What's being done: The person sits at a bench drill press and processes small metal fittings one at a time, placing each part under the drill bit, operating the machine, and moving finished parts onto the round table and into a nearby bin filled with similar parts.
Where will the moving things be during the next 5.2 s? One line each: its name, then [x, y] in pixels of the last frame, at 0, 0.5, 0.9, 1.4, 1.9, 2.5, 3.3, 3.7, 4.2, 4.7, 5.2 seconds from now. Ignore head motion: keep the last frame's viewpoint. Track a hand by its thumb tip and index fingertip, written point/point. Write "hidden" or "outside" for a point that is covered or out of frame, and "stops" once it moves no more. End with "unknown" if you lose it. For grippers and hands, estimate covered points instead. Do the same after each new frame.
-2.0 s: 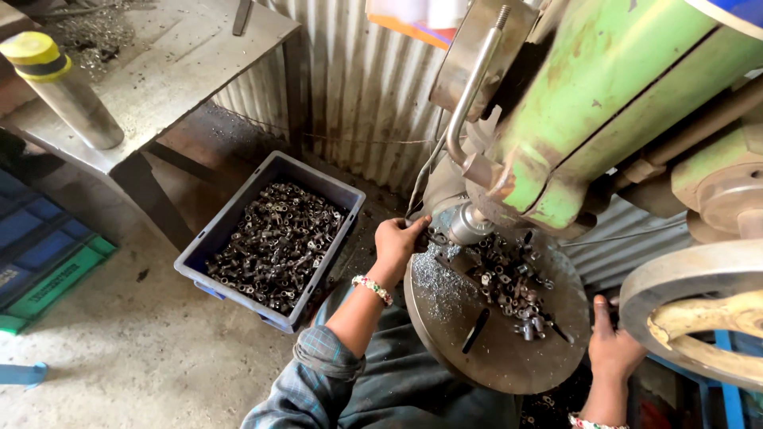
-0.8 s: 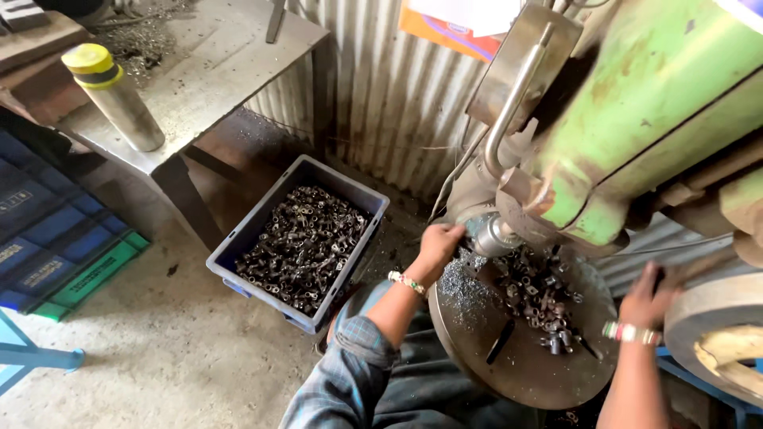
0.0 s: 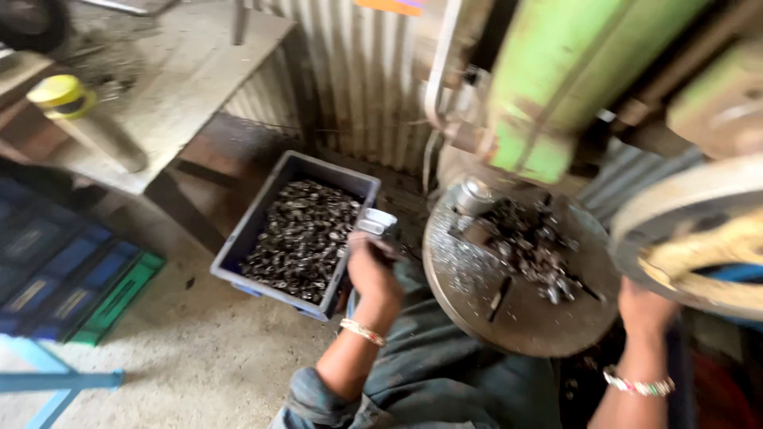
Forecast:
drill press feed lever: hidden hidden hidden [660, 271] [712, 240] [724, 215] [711, 231] [711, 232] [720, 241] [711, 247] [703, 253]
small metal fitting: hidden hidden [541, 292] [435, 230] [452, 216] [456, 217] [449, 212] [447, 209] [456, 217] [461, 216] [339, 188]
left hand: [353, 231]/[374, 242] [548, 327]/[552, 306] [543, 332]/[543, 312] [441, 227]/[439, 226] [445, 211]/[444, 210] [455, 216]/[457, 214] [443, 199]/[438, 215] [441, 196]/[432, 216] [455, 206]/[450, 220] [463, 204]/[466, 211] [336, 195]/[360, 192]
right hand: [622, 255]/[658, 239] [659, 273]/[649, 265] [619, 264]/[641, 255] [634, 260]/[661, 261] [637, 261]/[660, 267] [647, 210]/[662, 220] [642, 250]/[659, 254] [642, 252]/[658, 255] [647, 254]/[661, 261] [649, 144]/[655, 158] [648, 258]/[669, 267]

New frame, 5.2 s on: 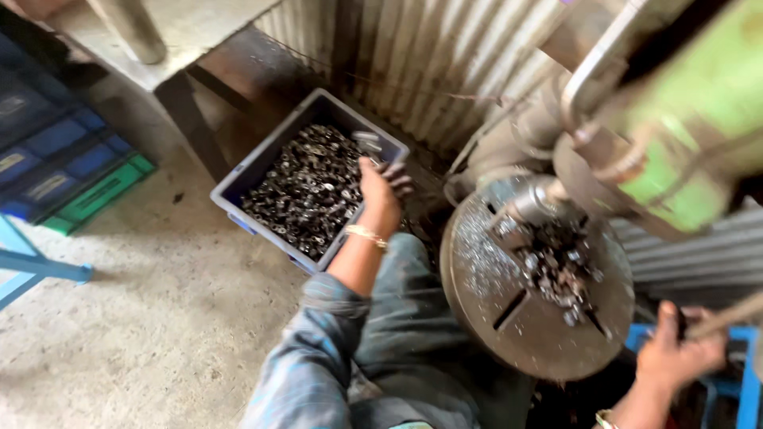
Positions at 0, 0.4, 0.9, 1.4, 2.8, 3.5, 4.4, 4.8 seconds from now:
drill press feed lever: [722, 319] [744, 296] [747, 293] [759, 283] [725, 250] [746, 263] hidden hidden
left hand: [366, 153]/[392, 157] [500, 343]/[512, 300] [485, 291]/[489, 250] [516, 317]/[515, 269] [460, 252]/[452, 208] [483, 264]/[492, 237] [473, 226]/[485, 229] [450, 180]/[456, 172]
right hand: [663, 307]/[681, 321] [658, 294]/[675, 308] [653, 295]/[671, 306] [651, 294]/[671, 303] [643, 264]/[666, 275] [646, 282]/[673, 276] [645, 285]/[693, 281] [636, 288]/[667, 281]

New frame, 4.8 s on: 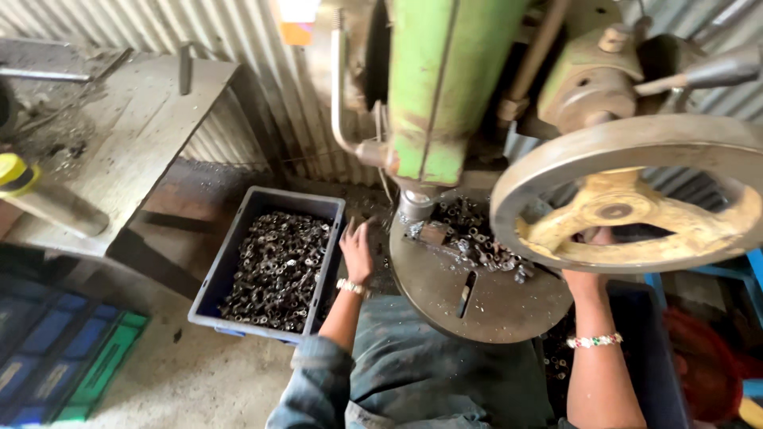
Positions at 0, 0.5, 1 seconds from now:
left hand: [368, 212]/[374, 203] [482, 288]/[490, 268] [481, 283]/[468, 269]

